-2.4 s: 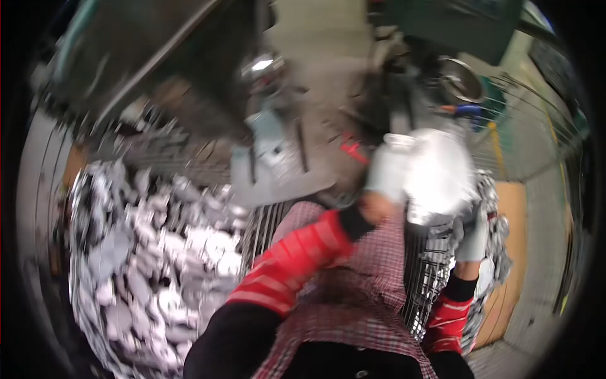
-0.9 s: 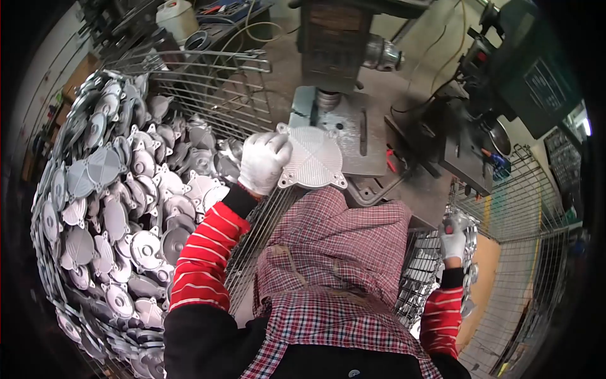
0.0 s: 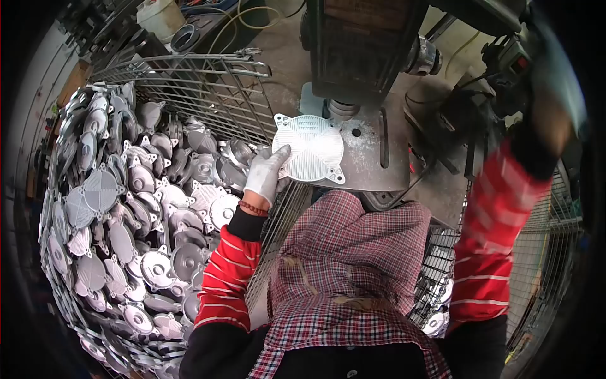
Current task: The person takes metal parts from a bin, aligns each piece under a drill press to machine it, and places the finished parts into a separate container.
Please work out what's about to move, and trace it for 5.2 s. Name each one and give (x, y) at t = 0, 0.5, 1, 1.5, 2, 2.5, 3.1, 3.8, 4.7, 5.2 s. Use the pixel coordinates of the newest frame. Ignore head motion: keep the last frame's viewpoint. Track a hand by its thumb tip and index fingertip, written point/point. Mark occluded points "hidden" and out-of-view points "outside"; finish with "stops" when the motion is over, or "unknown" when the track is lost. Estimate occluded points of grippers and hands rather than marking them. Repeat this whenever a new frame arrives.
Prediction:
round ribbed metal cover: (308, 148) (309, 148) (310, 148) (312, 152) (480, 162) (483, 161) (483, 160) (484, 159) (490, 189) hidden
red-handled paintbrush: hidden hidden (552, 73) (539, 146) (540, 198) hidden hidden hidden (513, 244) (494, 244)
straight drill press lever with black grip: (440, 26) (453, 32) (476, 45) (447, 10) stops
left hand: (288, 148)/(288, 152) (287, 147)/(285, 151) (287, 147)/(286, 153) (289, 154)/(290, 156) (470, 152)/(463, 157) (474, 152)/(466, 157) (473, 149)/(466, 155) (476, 149)/(472, 159) (481, 178)/(482, 184) (402, 159)/(392, 158)

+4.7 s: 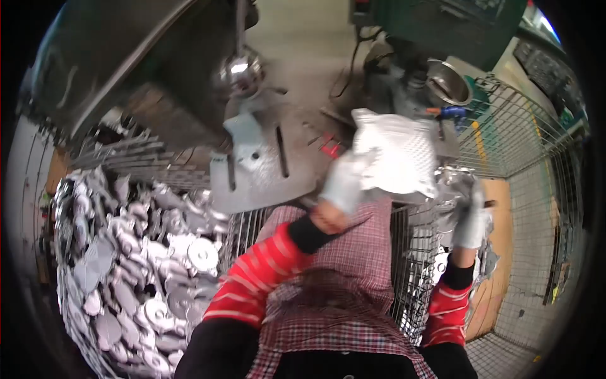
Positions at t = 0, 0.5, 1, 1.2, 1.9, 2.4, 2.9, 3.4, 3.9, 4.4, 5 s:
round ribbed metal cover: (203, 254) (203, 254) (204, 253) (195, 252) (222, 194) (219, 187) (219, 185) (219, 185) (223, 185) (322, 181) (377, 124)
red-handled paintbrush: (469, 201) (458, 207) (451, 210) (449, 211) (422, 237) (281, 153) (274, 114) (258, 23) (319, 132) (500, 78) (446, 118)
straight drill press lever with black grip: (241, 17) (241, 17) (241, 17) (241, 17) (241, 17) (241, 17) (244, 29) (249, 45) (240, 42) (233, 40) (233, 40)
left hand: (371, 147)/(383, 152) (283, 165)/(280, 168) (218, 254)/(218, 255) (199, 255)/(197, 257) (184, 214)/(205, 211) (197, 201)/(207, 202) (202, 191)/(208, 188) (202, 191)/(208, 190) (204, 195)/(205, 194) (300, 200)/(300, 172) (360, 120)/(358, 123)
right hand: (477, 184)/(473, 178) (468, 263)/(474, 262) (465, 235)/(471, 235) (439, 216)/(445, 212) (417, 233)/(419, 227) (301, 117)/(293, 119) outside outside (301, 90)/(309, 64) (485, 60)/(479, 58) (472, 103)/(462, 99)

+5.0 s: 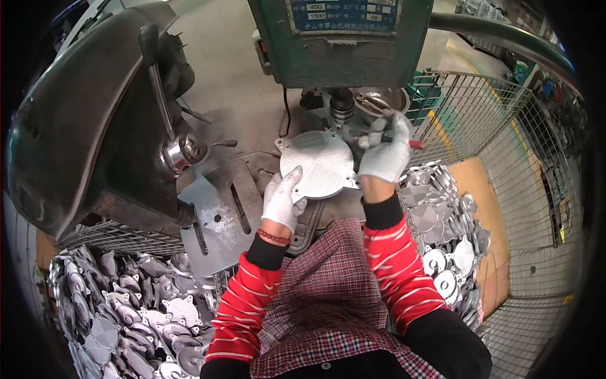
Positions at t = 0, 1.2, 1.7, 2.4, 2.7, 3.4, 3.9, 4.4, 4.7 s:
round ribbed metal cover: (316, 165) (317, 162) (310, 164) (375, 200) hidden hidden hidden hidden hidden
round ribbed metal cover: hidden hidden hidden hidden hidden (167, 299) (188, 252) stops
red-handled paintbrush: (381, 140) (473, 179) hidden hidden hidden (379, 232) (241, 223) (223, 195) (207, 170)
straight drill press lever with black grip: (158, 90) (158, 90) (158, 90) (158, 90) (158, 90) (158, 90) (158, 90) (158, 90) (180, 113)
long curved metal machine lever: (511, 36) (458, 101) hidden hidden hidden hidden hidden hidden hidden
left hand: (297, 167)/(298, 169) (298, 166)/(306, 172) (296, 166)/(303, 168) (362, 208)/(362, 205) (255, 275)/(255, 265) (157, 315)/(165, 313) (174, 265)/(183, 263) stops
right hand: (404, 116)/(392, 114) (544, 280)/(545, 253) (521, 233)/(504, 183) (431, 209)/(421, 205) (469, 249)/(476, 245) (374, 239)/(378, 227) (262, 181)/(248, 188) (110, 144)/(105, 140) (172, 66)/(167, 50)

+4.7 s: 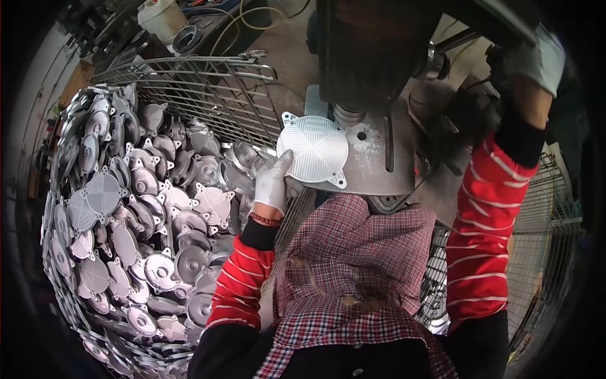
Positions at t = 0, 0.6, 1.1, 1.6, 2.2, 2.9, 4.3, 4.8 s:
round ribbed metal cover: (312, 149) (312, 149) (481, 156) (485, 156) (486, 156) (484, 157) (488, 271) (469, 265)
red-handled paintbrush: (488, 114) (542, 62) (550, 201) (554, 206) hidden hidden (487, 297) (478, 266)
straight drill press lever with black grip: (462, 38) (476, 30) (468, 12) stops
left hand: (287, 153)/(292, 164) (288, 154)/(291, 161) (468, 152)/(465, 153) (474, 152)/(469, 155) (473, 152)/(466, 156) (475, 153)/(466, 152) (478, 241)/(464, 236) (441, 231)/(435, 232)
right hand: (513, 25)/(511, 9) (532, 53)/(542, 42) (565, 188)/(557, 181) (571, 200)/(569, 190) unknown

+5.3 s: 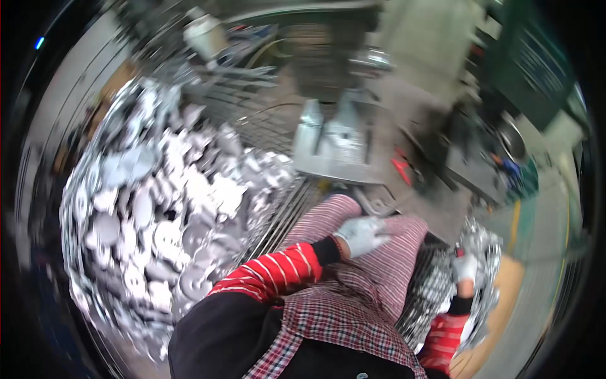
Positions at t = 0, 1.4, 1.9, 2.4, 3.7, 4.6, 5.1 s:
round ribbed metal cover: hidden (264, 153) (292, 139) (295, 130) (305, 140) (463, 145) (462, 145)
red-handled paintbrush: (459, 252) (415, 216) (378, 138) hidden (461, 111) (548, 175) (570, 202)
long curved metal machine lever: (529, 38) (529, 38) (529, 38) (529, 38) (529, 38) (529, 38) (581, 158)
left hand: (386, 239)/(383, 228) (250, 168)/(259, 159) (281, 146)/(285, 149) (287, 139)/(288, 147) (286, 146)/(289, 152) (446, 144)/(442, 149) (446, 142)/(442, 147)
right hand: (451, 256)/(460, 249) (408, 220)/(413, 210) (413, 117)/(403, 115) (423, 33)/(418, 32) (448, 97)/(451, 87) (564, 171)/(562, 166) unknown

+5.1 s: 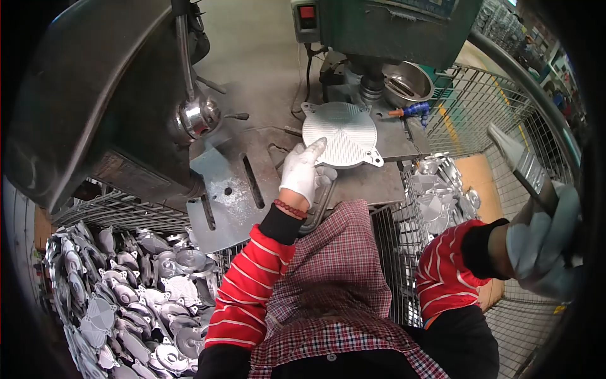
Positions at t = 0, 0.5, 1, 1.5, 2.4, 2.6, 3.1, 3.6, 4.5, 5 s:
round ribbed metal cover: (339, 135) (342, 135) (339, 133) (346, 146) (470, 202) (475, 201) hidden hidden hidden hidden
round ribbed metal cover: hidden hidden hidden hidden hidden hidden hidden (183, 265) (194, 246) (208, 249)
red-handled paintbrush: (532, 177) (517, 184) (545, 143) (430, 134) (471, 214) (448, 212) (386, 218) (380, 206) (374, 233) (282, 252)
long curved metal machine lever: (532, 90) (524, 94) (533, 57) outside outside outside hidden hidden hidden hidden
left hand: (320, 140)/(321, 144) (321, 141)/(321, 144) (323, 138)/(322, 142) (319, 156)/(325, 158) (379, 211)/(374, 215) (378, 214)/(375, 217) (294, 250)/(288, 242) (190, 271)/(190, 268) (183, 265)/(191, 252) (194, 267)/(204, 249)
right hand: (572, 264)/(574, 243) (566, 281)/(574, 256) unknown

